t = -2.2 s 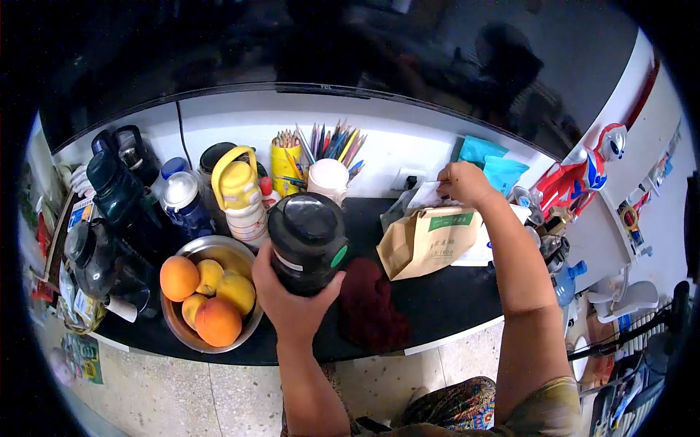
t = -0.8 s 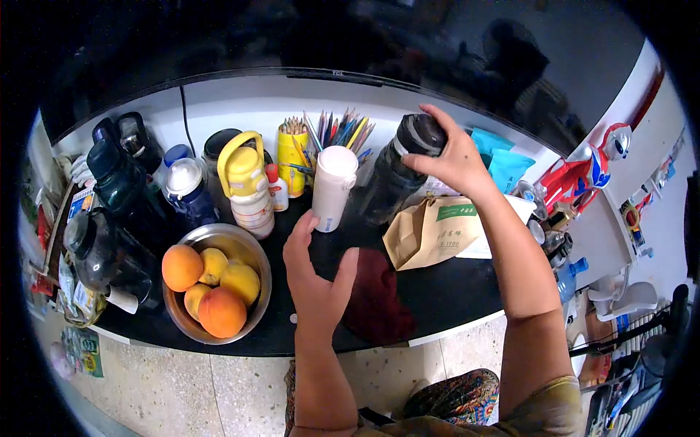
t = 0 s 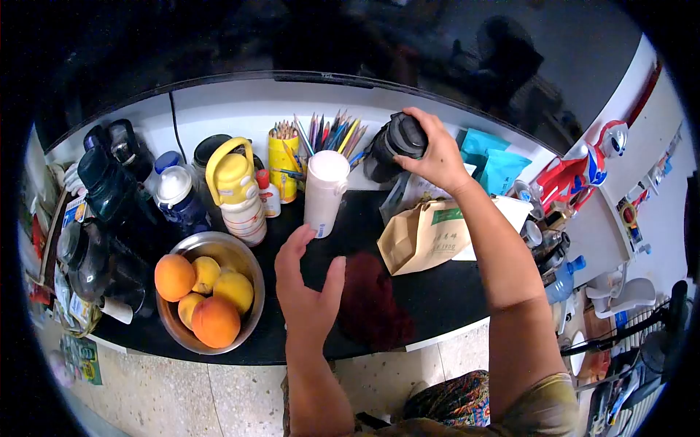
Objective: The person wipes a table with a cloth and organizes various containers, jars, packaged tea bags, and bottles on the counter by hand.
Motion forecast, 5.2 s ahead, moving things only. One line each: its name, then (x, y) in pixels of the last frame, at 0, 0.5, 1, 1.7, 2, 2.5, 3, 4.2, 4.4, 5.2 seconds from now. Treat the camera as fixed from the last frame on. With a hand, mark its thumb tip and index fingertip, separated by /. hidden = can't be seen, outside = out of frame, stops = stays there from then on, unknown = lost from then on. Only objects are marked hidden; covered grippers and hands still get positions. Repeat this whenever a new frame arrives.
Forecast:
black water bottle with green button: (393, 149) (405, 160) (426, 150) (433, 147) (443, 141) stops
clear bottle with steel lid: hidden hidden hidden hidden hidden outside outside outside outside (574, 256)
left hand: (337, 261)/(306, 231) (335, 262)/(317, 239) (336, 264)/(324, 245) (337, 263)/(333, 248) (357, 268)/(354, 260) (395, 313)/(397, 309) (401, 304)/(400, 293) (441, 338)/(446, 325) (436, 339)/(443, 328) (422, 320)/(423, 303)
right hand: (402, 156)/(410, 111) (409, 143)/(427, 118) (427, 145)/(446, 126) (435, 147)/(464, 123) (533, 295)/(541, 270) outside outside outside outside (591, 273)/(614, 203)

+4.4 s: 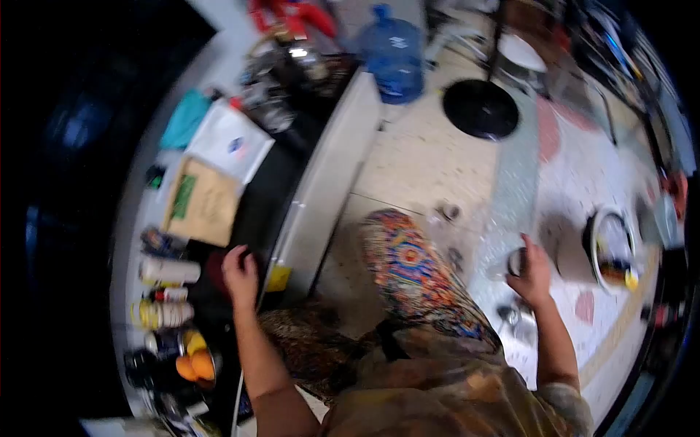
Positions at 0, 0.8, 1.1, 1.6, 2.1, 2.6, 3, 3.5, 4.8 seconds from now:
clear bottle with steel lid: (515, 263) (112, 242) (109, 244) (125, 240) (159, 220) (168, 214) (163, 218) (156, 205) (156, 205)
left hand: (248, 258)/(242, 249) (217, 267)/(207, 261) (213, 268)/(203, 262) (212, 267)/(204, 261) (217, 266)/(211, 261) (219, 265)/(212, 260) (217, 264)/(211, 259) (227, 262)/(222, 256) (247, 239)/(242, 229)
right hand: (512, 277)/(524, 235) (107, 243)/(86, 211) (108, 244)/(89, 226) (125, 240)/(105, 231) (153, 224)/(139, 209) (158, 213)/(147, 202) (150, 211)/(139, 204) (296, 168)/(289, 161) (525, 307)/(549, 297)

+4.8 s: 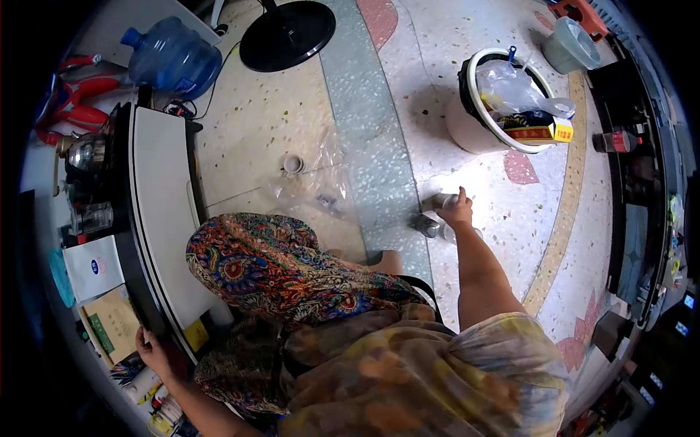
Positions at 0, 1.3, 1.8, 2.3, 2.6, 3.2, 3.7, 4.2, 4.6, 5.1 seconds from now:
tea jar with yellow-green label: (445, 202) (159, 225) (109, 295) (105, 297) (102, 300) (53, 277) (55, 236) (78, 228) hidden hidden
left hand: (147, 333)/(141, 327) (148, 340)/(139, 338) (144, 349)/(136, 349) (141, 344)/(133, 343) (139, 338)/(131, 336) (142, 337)/(134, 337) (146, 328)/(138, 326) stops
right hand: (437, 213)/(462, 186) (162, 249)/(103, 180) (112, 315)/(77, 282) (108, 313)/(80, 293) (106, 311)/(80, 296) unknown

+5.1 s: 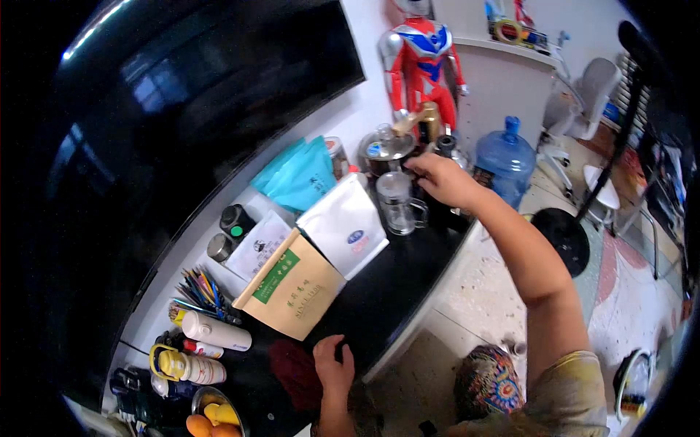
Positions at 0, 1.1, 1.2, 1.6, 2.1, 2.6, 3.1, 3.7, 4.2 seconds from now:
clear glass pitcher: hidden outside outside outside outside outside (578, 430) (570, 336) (559, 347)
left hand: (345, 347)/(341, 339) (363, 356)/(358, 343) (372, 358)/(366, 343) (408, 371)/(403, 355) (423, 370)/(419, 353) (430, 393)/(425, 380) (391, 332)/(390, 315) (326, 226)/(314, 205) (331, 202)/(326, 200)
right hand: (422, 181)/(410, 166) outside outside outside outside outside (582, 432)/(575, 434) (579, 339)/(572, 339) (567, 347)/(560, 351)

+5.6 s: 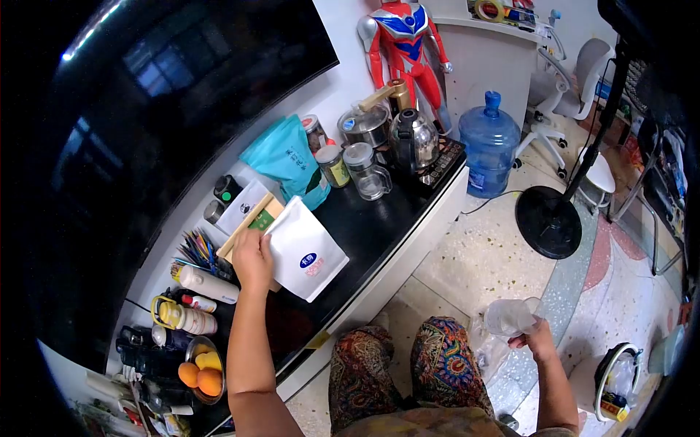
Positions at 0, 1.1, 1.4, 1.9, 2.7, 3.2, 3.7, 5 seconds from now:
clear glass pitcher: (511, 318) (516, 314) (513, 301) (474, 244) (345, 174) (326, 188) stops
glass mug with steel lid: (366, 170) (365, 170) (362, 169) (359, 205) (360, 221) (361, 220) (362, 221) (364, 229)
left hand: (267, 237)/(263, 239) (390, 180)/(382, 180) (385, 177)/(390, 182) (373, 227)/(379, 232) (370, 253)/(371, 254) (369, 256)/(370, 256) (369, 256)/(369, 255) (363, 253)/(368, 258)
right hand: (522, 317)/(515, 322) (527, 317)/(521, 320) (523, 305)/(517, 307) (483, 244)/(479, 254) (354, 174)/(359, 179) (333, 186)/(338, 189) (343, 183)/(345, 189) (491, 336)/(501, 314)

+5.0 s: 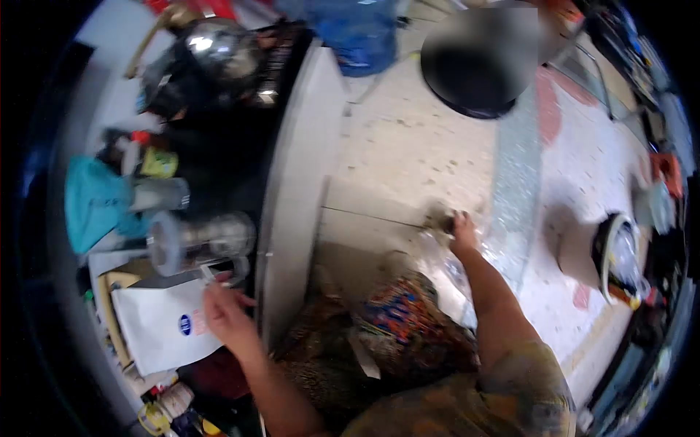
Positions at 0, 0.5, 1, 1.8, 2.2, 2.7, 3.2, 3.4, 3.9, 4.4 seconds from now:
glass mug with steel lid: (200, 243) (191, 239) stops
stack of small teacups: (446, 223) (449, 225) (449, 214) (145, 165) (147, 164) (152, 164) (155, 163) (162, 159) stops
left hand: (214, 287)/(228, 279) (220, 285)/(226, 278) (225, 286)/(226, 281) (224, 288)/(223, 284) (225, 287)/(222, 283) (224, 287)/(222, 284) (228, 288)/(223, 281) (229, 286)/(225, 281) (224, 288)/(222, 285) (224, 284)/(227, 278)
right hand: (453, 241)/(454, 211) (449, 236)/(452, 209) (449, 223)/(454, 195) (166, 171)/(139, 132) (164, 170)/(139, 141) (167, 175)/(143, 143) (170, 172)/(146, 142) (175, 173)/(158, 137) (192, 168)/(176, 133) (406, 173)/(396, 160)

